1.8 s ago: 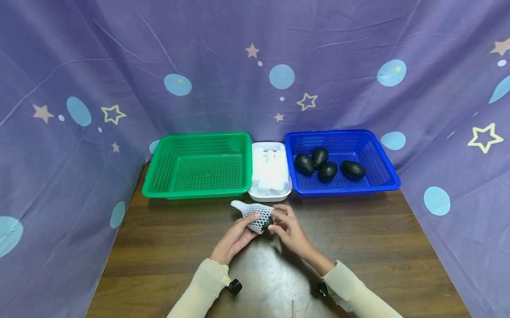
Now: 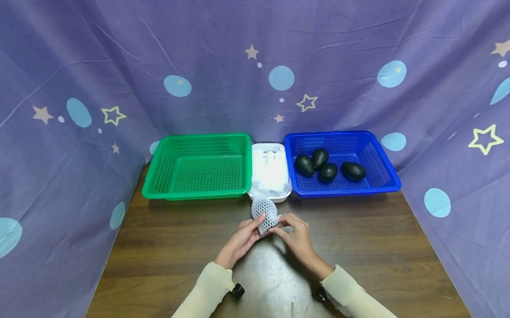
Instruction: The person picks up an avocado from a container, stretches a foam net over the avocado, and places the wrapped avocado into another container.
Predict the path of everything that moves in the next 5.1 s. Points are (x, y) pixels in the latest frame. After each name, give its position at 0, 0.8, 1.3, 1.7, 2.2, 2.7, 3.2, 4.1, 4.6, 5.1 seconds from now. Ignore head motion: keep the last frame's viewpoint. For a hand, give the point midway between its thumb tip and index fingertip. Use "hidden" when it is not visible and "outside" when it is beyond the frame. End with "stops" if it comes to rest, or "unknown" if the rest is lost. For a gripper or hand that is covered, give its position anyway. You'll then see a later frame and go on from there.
dark green avocado: (265, 214) (263, 217) (265, 211) (266, 212) (264, 211) (265, 210) (264, 207) (246, 172) (229, 157) (222, 151)
white foam net: (264, 213) (263, 217) (265, 211) (266, 212) (264, 211) (265, 210) (264, 207) (246, 171) (228, 156) (222, 150)
left hand: (260, 217) (258, 222) (260, 219) (261, 218) (259, 215) (259, 214) (259, 211) (240, 175) (224, 161) (219, 156)
right hand: (267, 226) (267, 227) (266, 227) (268, 226) (267, 224) (268, 223) (267, 221) (275, 185) (282, 179) (287, 185)

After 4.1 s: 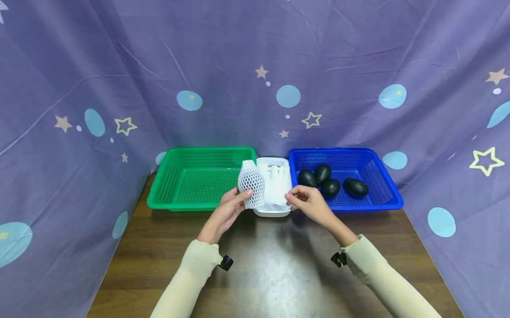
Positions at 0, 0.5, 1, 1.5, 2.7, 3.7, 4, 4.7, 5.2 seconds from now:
dark green avocado: (251, 185) (234, 170) (228, 164) (220, 164) (195, 168) (190, 170) stops
white foam net: (251, 184) (233, 169) (227, 163) (220, 163) (195, 166) (190, 168) stops
left hand: (245, 188) (230, 173) (225, 168) (216, 165) (189, 168) (181, 171) (181, 172) (177, 174) (176, 176)
right hand: (280, 199) (287, 193) (291, 200) (295, 206) (298, 197) (318, 173) (322, 178) (324, 184) (324, 187)

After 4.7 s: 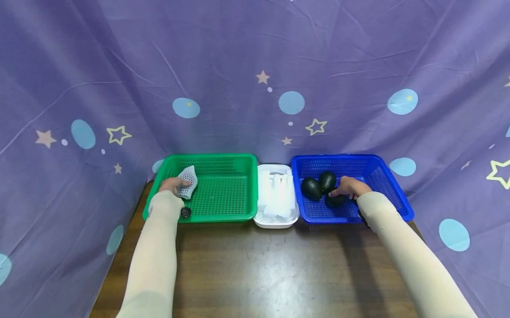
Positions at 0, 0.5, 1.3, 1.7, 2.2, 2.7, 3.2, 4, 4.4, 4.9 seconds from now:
dark green avocado: (335, 199) (336, 198) (335, 199) (336, 198) (341, 200) (357, 193) (359, 182) (345, 185) (329, 201) (303, 236)
left hand: (175, 183) (173, 185) (174, 186) (174, 185) (172, 180) (174, 175) (202, 167) (242, 176) (255, 180) (259, 182)
right hand: (329, 194) (329, 196) (329, 193) (328, 192) (331, 191) (345, 184) (350, 172) (331, 178) (316, 194) (291, 230)

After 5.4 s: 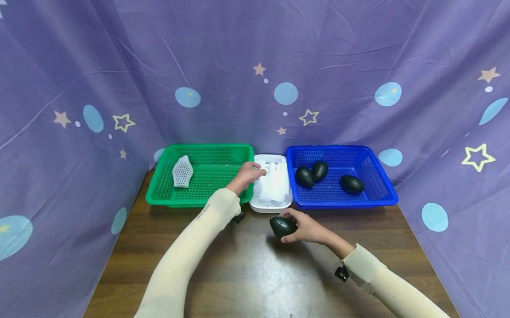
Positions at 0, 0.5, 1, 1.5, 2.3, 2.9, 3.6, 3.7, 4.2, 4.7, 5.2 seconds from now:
dark green avocado: (283, 227) (277, 235) (272, 239) stops
white foam net: hidden hidden hidden hidden hidden (269, 180) (267, 181) (267, 181) (267, 174) (267, 176) (261, 188)
left hand: (257, 171) (258, 172) (258, 172) (264, 174) (266, 176) (260, 175) (257, 172) (256, 172) (257, 169) (254, 170) (251, 183)
right hand: (275, 229) (271, 239) (268, 242) (266, 241) (265, 240) (265, 241) (265, 242) (266, 242) (266, 242) (266, 238) (267, 233)

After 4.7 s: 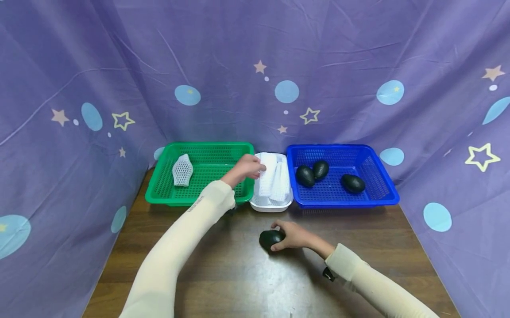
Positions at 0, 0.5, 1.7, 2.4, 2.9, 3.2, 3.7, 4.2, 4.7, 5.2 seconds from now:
white foam net: (267, 175) (261, 187) (259, 224) (259, 213) (261, 214) (262, 212) (262, 211) (265, 212) (268, 208) (268, 213)
left hand: (254, 169) (252, 182) (250, 220) (258, 230) (249, 222) (245, 221) (244, 217) (257, 212) (251, 212) (256, 213)
right hand: (266, 238) (267, 233) (257, 238) (259, 227) (265, 218) (270, 215) (271, 215) (267, 214) (278, 205) (270, 212)

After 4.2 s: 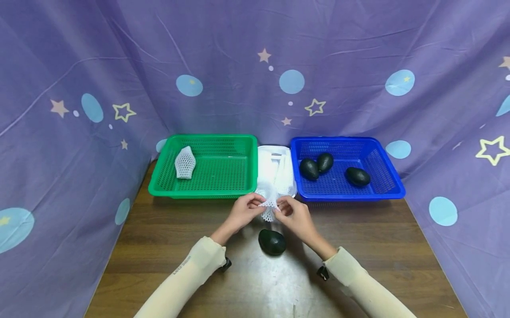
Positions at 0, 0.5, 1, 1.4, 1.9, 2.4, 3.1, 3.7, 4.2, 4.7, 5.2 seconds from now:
white foam net: (269, 205) (272, 201) (271, 206) (271, 209) (269, 207) (254, 218) (249, 226) (253, 227) (257, 228) stops
left hand: (260, 205) (255, 205) (260, 206) (262, 203) (255, 205) (244, 214) (237, 222) (243, 223) (248, 222) stops
right hand: (270, 207) (282, 198) (274, 205) (274, 206) (275, 207) (257, 220) (251, 230) (251, 231) (265, 226) (266, 242) (270, 238)

